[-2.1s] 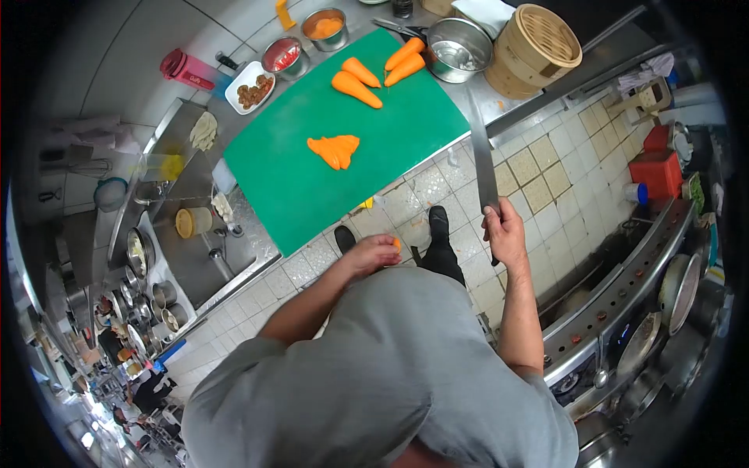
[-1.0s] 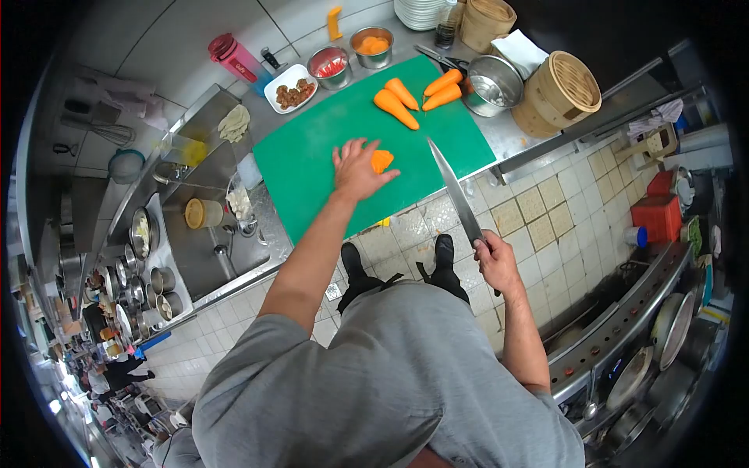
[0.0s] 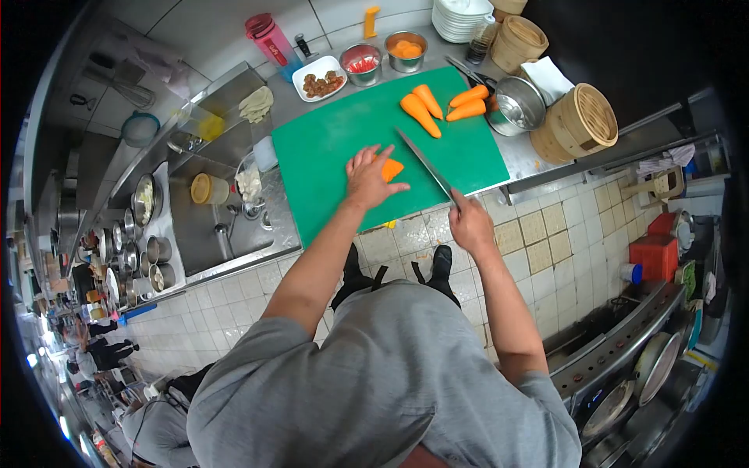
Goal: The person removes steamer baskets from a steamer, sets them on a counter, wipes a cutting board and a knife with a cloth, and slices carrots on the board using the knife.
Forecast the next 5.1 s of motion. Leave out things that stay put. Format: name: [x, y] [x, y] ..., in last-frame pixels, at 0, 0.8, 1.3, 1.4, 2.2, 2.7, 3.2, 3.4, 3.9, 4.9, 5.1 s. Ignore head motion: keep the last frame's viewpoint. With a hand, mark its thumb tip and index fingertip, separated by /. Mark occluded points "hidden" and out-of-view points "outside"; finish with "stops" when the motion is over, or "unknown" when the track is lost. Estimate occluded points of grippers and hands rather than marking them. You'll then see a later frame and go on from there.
large kitchen knife with black handle: [435, 175] [417, 149] [413, 147] [415, 149] [408, 164] [406, 175] [396, 164] [394, 162] [391, 164] [386, 165] [382, 163]
left hand: [404, 184]/[391, 153] [386, 186]/[381, 152] [401, 186]/[401, 157] [401, 182]/[400, 158] [366, 166]/[371, 146] [365, 176]/[391, 165] [371, 174]/[391, 162] [368, 174]/[389, 164] [373, 173]/[387, 165] [368, 175]/[381, 168] [368, 173]/[379, 165]
right hand: [455, 208]/[454, 192] [394, 177]/[385, 160] [433, 178]/[429, 158] [436, 177]/[430, 158] [428, 189]/[431, 183] [424, 203]/[426, 196] [415, 189]/[417, 184] [412, 188]/[414, 184] [408, 191]/[411, 185] [402, 194]/[406, 188] [400, 192]/[404, 186]

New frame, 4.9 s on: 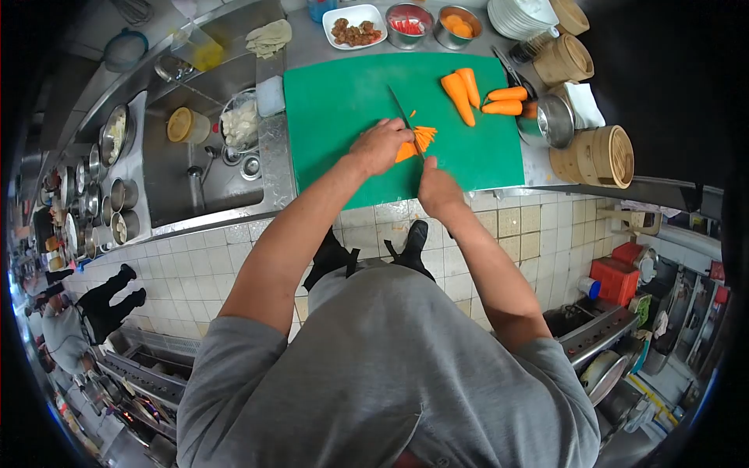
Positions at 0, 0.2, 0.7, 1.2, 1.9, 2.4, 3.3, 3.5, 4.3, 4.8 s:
large kitchen knife with black handle: [415, 142] [415, 139] [412, 139] [408, 142] [409, 142] [411, 143] [409, 143] [409, 140] [401, 140] [395, 139]
left hand: [394, 148]/[410, 143] [394, 145]/[408, 140] [398, 147]/[402, 142] [395, 137]/[399, 133] [371, 159]/[372, 118] [364, 149]/[378, 125] [394, 135]/[394, 142] [395, 136]/[398, 140] [382, 142]/[396, 137] [379, 142]/[386, 140]
right hand: [429, 177]/[432, 172] [430, 177]/[433, 170] [426, 177]/[430, 170] [421, 178]/[424, 172] [421, 182]/[424, 171] [422, 183]/[425, 172] [421, 179]/[424, 173] [424, 176]/[426, 169] [413, 177]/[417, 168] [406, 176]/[409, 170]

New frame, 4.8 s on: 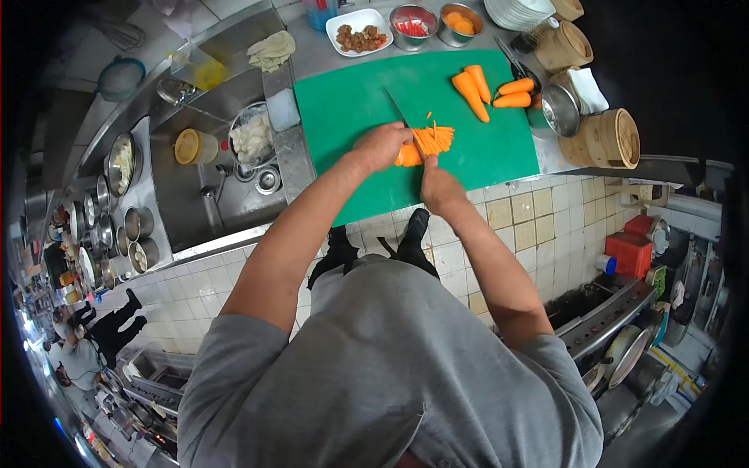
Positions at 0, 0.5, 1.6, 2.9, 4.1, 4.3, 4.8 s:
large kitchen knife with black handle: [415, 143] [408, 142] [380, 154] [388, 144] [385, 140] [388, 147] [373, 133]
left hand: [400, 147]/[407, 145] [396, 145]/[403, 143] [395, 146]/[398, 144] [387, 144]/[389, 145] [381, 142]/[384, 142] stops
right hand: [430, 178]/[433, 171] [426, 178]/[428, 172] [418, 179]/[420, 166] [413, 185]/[415, 175] [406, 181]/[410, 173] [407, 187]/[409, 178] [399, 177]/[403, 167]

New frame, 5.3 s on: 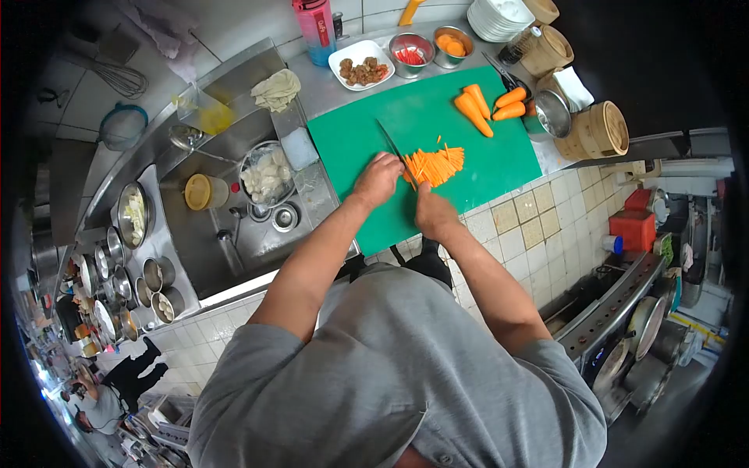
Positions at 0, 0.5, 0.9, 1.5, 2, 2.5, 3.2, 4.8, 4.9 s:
large kitchen knife with black handle: [408, 172] [403, 161] [405, 158] [456, 198] [456, 132] [456, 132] [468, 141] stops
perforated steel colander: [115, 248] [115, 248] [115, 248] [115, 248] [115, 248] [115, 248] [111, 253] [138, 256] [136, 251]
left hand: [399, 172]/[401, 172] [398, 171]/[401, 171] [396, 174]/[398, 174] [427, 186]/[438, 174] [409, 206]/[404, 176] [168, 249]/[160, 251] [130, 242]/[131, 245] [122, 253]/[117, 249] [135, 247]/[133, 244]
right hand: [425, 205]/[426, 196] [418, 196]/[419, 185] [414, 191]/[417, 182] [502, 227]/[508, 215] [489, 167]/[489, 155] [444, 157]/[443, 153] [151, 219]/[155, 215] [157, 211]/[151, 210] [140, 201]/[137, 197]

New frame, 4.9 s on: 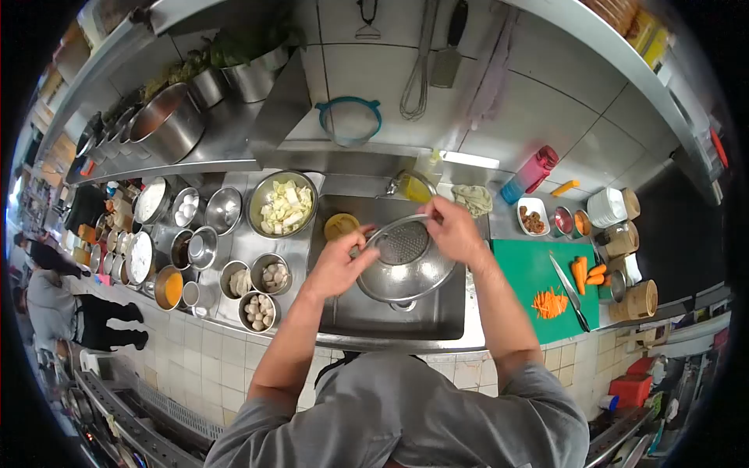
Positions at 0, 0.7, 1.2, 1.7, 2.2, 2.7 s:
perforated steel colander: [405, 259] [445, 216] [410, 278] [436, 328] [464, 366] [487, 380]
white paper towel: [630, 269] [630, 269] [630, 269] [630, 261] [622, 266] [600, 204]
left hand: [368, 249]/[364, 244] [380, 235]/[385, 232] [370, 298]/[362, 297] [424, 371]/[413, 365] [461, 409]/[444, 405] [479, 428]/[476, 424]
right hand: [429, 220]/[432, 215] [517, 255]/[516, 254] [616, 316]/[614, 317] [631, 271]/[632, 268] [631, 272]/[631, 269] [619, 200]/[618, 193]

